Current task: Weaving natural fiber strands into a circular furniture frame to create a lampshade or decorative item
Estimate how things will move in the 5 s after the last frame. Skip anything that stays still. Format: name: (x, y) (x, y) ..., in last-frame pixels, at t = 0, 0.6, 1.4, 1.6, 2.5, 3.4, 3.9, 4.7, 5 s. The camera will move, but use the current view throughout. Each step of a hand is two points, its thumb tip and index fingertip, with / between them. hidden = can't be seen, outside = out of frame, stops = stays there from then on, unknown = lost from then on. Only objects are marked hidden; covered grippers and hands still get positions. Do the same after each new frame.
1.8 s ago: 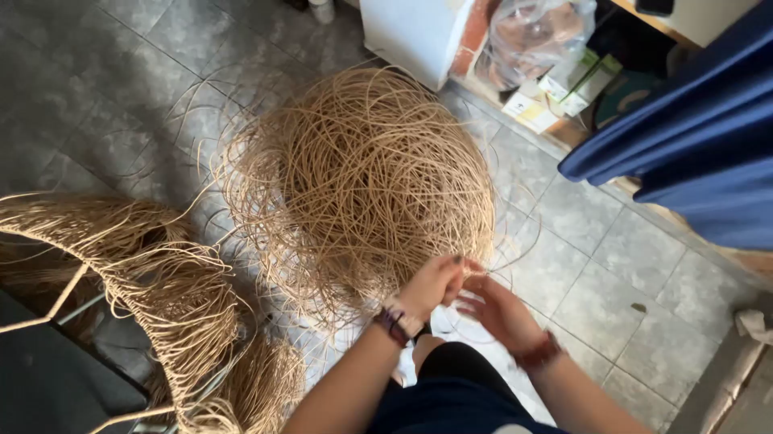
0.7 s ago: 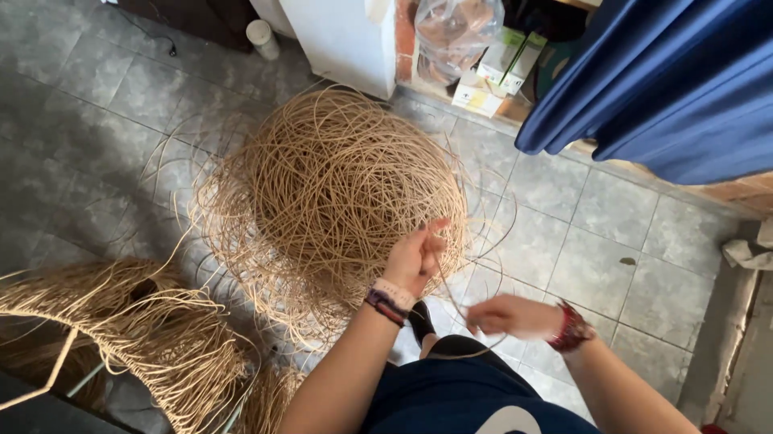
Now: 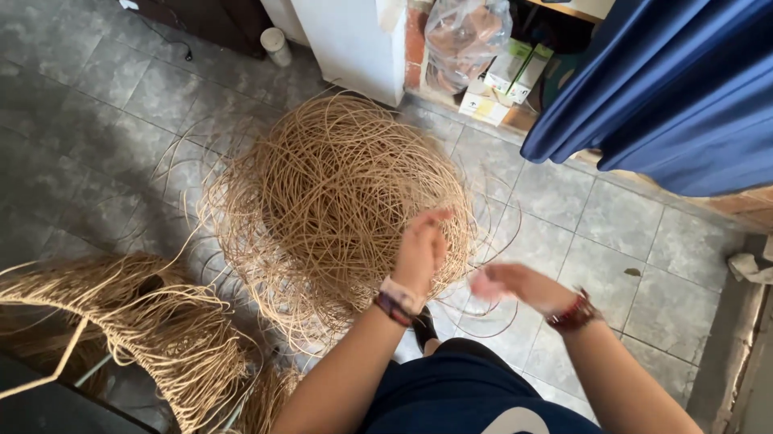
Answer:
tan fiber strand: (473, 311) (477, 287) (452, 238) (457, 249) (426, 221) (381, 223) (390, 234) (393, 259) (391, 242)
left hand: (434, 219)/(453, 214) (453, 269)/(475, 264) (442, 207)/(451, 209) (412, 195)/(419, 189) (405, 208)/(426, 209) (358, 218)/(367, 221) (376, 224)/(388, 223) (396, 250)/(408, 253) (397, 282)/(395, 261)
right hand: (489, 269)/(475, 273) (484, 253)/(455, 261) (452, 238)/(447, 243) (470, 259)/(471, 269) (434, 225)/(430, 226) (389, 232)/(386, 232) (396, 237)/(397, 235) (401, 246)/(390, 237) (373, 208)/(353, 211)

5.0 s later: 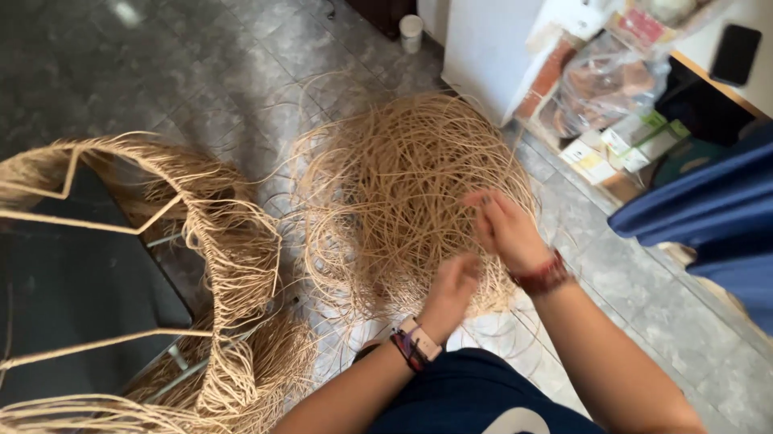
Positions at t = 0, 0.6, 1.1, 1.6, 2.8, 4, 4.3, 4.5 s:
tan fiber strand: (486, 241) (455, 274) (459, 271) (486, 293) (227, 395) outside (59, 417) (64, 418)
left hand: (475, 279)/(479, 260) (441, 245)/(466, 238) (356, 230)/(371, 222) (456, 314)/(459, 310) outside outside outside outside
right hand: (483, 203)/(462, 199) (456, 290)/(475, 318) (507, 288)/(490, 289) (511, 299)/(523, 303) (254, 377)/(268, 369) (90, 407)/(89, 420) (72, 359)/(83, 366) (79, 350)/(92, 356)

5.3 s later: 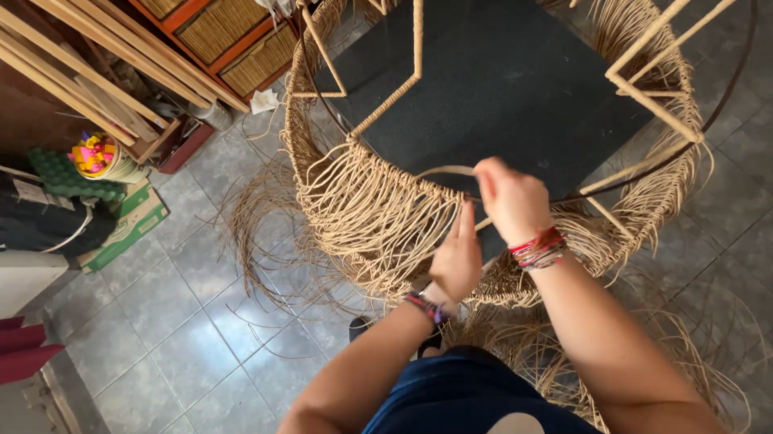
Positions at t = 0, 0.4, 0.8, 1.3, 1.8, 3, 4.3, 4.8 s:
tan fiber strand: (457, 170) (481, 223) (489, 223) (484, 222) (477, 232) (473, 250) (468, 252) (464, 251)
left hand: (477, 243)/(469, 201) (472, 255)/(486, 268) (485, 223)/(490, 218) (482, 250)/(482, 244) (479, 272)/(491, 257) (492, 326)/(487, 336) (482, 271)/(488, 265) (483, 313)/(471, 325)
right hand: (483, 176)/(480, 173) (486, 245)/(482, 213) (498, 247)/(499, 248) (499, 237)/(488, 241) (489, 236)/(485, 238) (477, 232)/(473, 235) (469, 228)/(466, 236) (470, 231)/(467, 235)

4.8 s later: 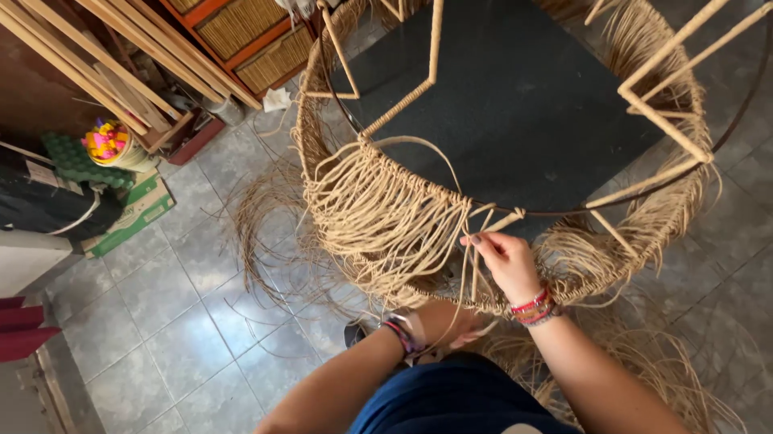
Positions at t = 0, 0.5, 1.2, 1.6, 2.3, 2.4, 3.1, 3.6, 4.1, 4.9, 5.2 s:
tan fiber strand: (466, 259) (465, 257) (456, 259) (470, 236) (472, 199) (472, 196) (485, 246) (491, 245) (455, 239) hidden hidden
left hand: (481, 323)/(469, 334) (477, 305)/(476, 312) (461, 297)/(451, 278) (468, 255)/(462, 247) (471, 139)/(466, 148) (469, 134)/(464, 146) (489, 258)/(510, 263) (500, 266)/(508, 279) (454, 240)/(448, 242) (368, 317)/(361, 320) outside
right hand: (474, 239)/(470, 243) (471, 237)/(466, 240) (466, 241)/(456, 243) (482, 243)/(468, 239) (484, 254)/(470, 258) (484, 259)/(473, 266) (513, 270)/(518, 275) (516, 261)/(519, 262) (496, 215)/(498, 206) (466, 370)/(472, 344) outside

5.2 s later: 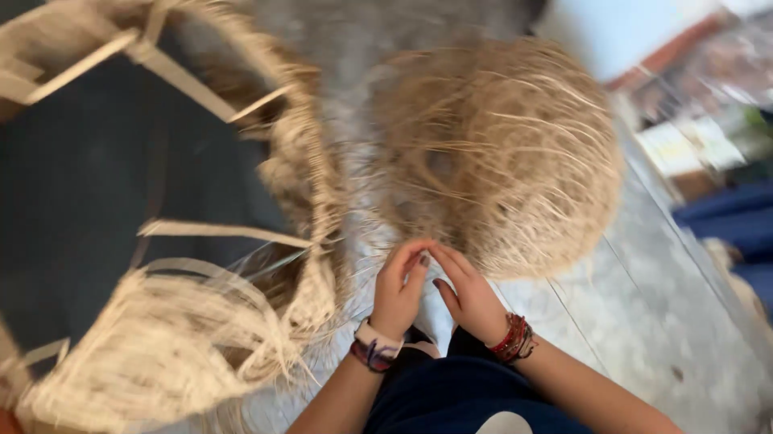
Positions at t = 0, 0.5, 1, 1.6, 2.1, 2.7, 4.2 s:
tan fiber strand: hidden hidden (592, 182) (622, 239) (658, 290) (705, 318) (735, 318)
left hand: (423, 259)/(431, 244) (557, 218)/(568, 206) (543, 213)/(552, 213) (605, 213)/(625, 236) (626, 273)/(617, 269) (652, 203)/(679, 223) (707, 336)/(704, 339)
right hand: (436, 281)/(426, 247) (586, 213)/(585, 198) (585, 186)/(585, 183) (620, 231)/(623, 246) (706, 278)/(669, 261) (747, 329)/(735, 346) (764, 260)/(713, 252)

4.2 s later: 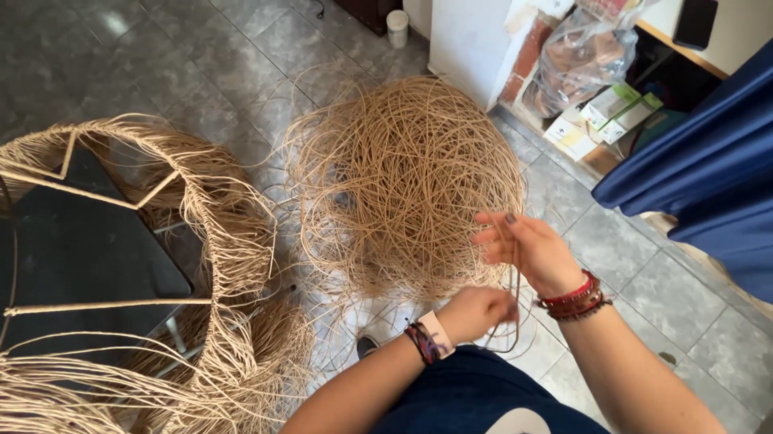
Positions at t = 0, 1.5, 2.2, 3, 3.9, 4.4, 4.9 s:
tan fiber strand: (517, 277) (480, 250) (496, 280) (439, 247) (445, 250) (471, 283) (420, 248)
left hand: (509, 301)/(514, 304) (420, 219)/(436, 207) (465, 269)/(478, 287) (423, 198)/(432, 203) (433, 228)/(462, 227) (457, 291)/(449, 286) (329, 293)/(322, 281)
right hand: (506, 219)/(476, 221) (492, 266)/(482, 288) (486, 216)/(459, 217) (471, 270)/(454, 279) (448, 267)/(459, 296) (481, 267)/(474, 272) (514, 248)/(505, 248)

